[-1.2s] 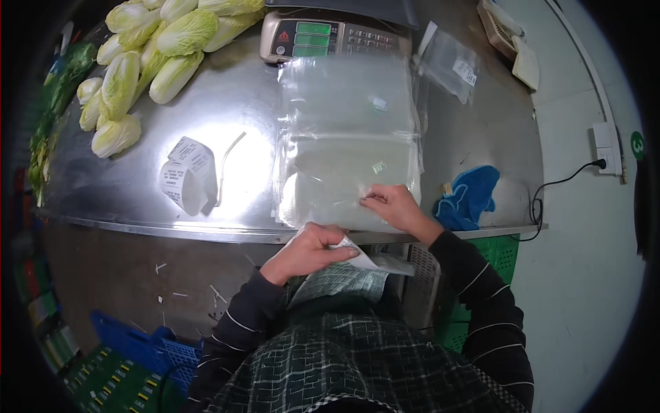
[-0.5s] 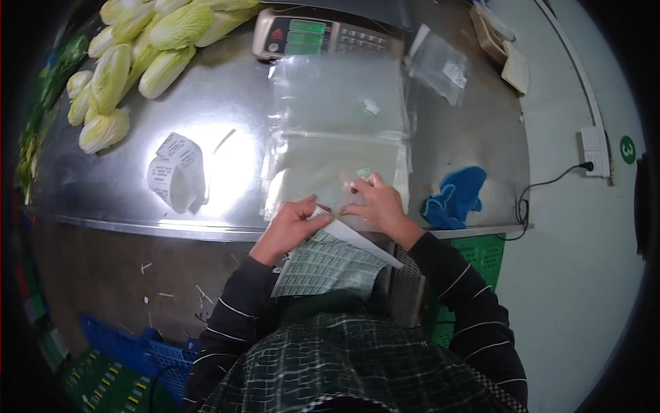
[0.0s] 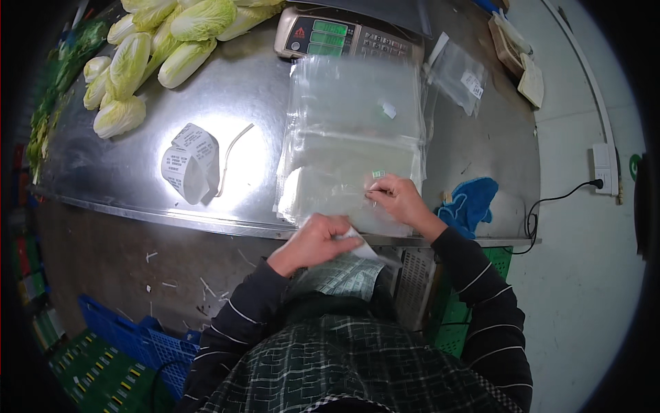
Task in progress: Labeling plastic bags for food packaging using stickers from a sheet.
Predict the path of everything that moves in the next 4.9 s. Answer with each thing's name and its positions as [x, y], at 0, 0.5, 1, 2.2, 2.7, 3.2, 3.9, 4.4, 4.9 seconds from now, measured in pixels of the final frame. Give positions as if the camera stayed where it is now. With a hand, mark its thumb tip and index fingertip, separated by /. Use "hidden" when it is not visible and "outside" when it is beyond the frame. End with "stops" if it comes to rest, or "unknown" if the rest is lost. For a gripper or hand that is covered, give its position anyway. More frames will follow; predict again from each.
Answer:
green sticker sheet: [342, 271] [341, 266] [341, 270] [344, 262] [357, 264] [353, 257] [360, 260] [355, 263] [359, 278]
clear plastic bag: [353, 184] [351, 182] [349, 184] [346, 180] [350, 182] [349, 179] [360, 100] stops
left hand: [355, 241]/[343, 240] [343, 224]/[333, 230] [354, 245]/[340, 244] [346, 226]/[340, 230] [367, 257]/[345, 257] [358, 229]/[334, 232] [359, 229]/[356, 221] [353, 234]/[338, 231] [357, 261]/[355, 254]
right hand: [371, 193]/[373, 189] [381, 170]/[392, 157] [371, 201]/[371, 197] [366, 200]/[373, 180] [366, 192]/[370, 191] [405, 165]/[403, 164] [370, 221]/[373, 207] [379, 183]/[386, 187] [373, 198]/[376, 199]

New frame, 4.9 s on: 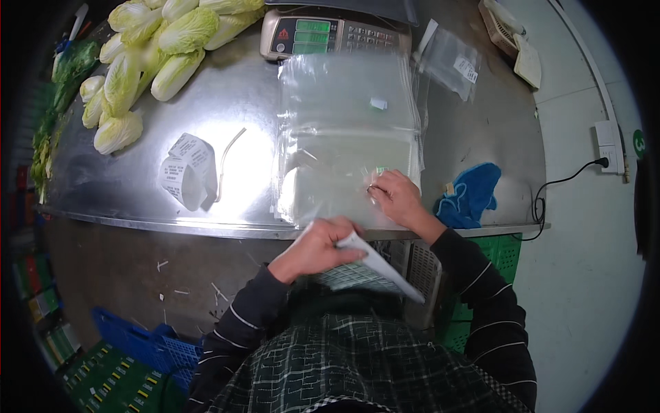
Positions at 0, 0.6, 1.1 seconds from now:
green sticker sheet: [361, 271] [348, 231] [329, 234]
left hand: [357, 254]/[356, 246] [294, 189]/[294, 186] [268, 180]/[260, 175]
right hand: [372, 189]/[375, 191] [410, 211]/[414, 197] [392, 199]/[394, 186]

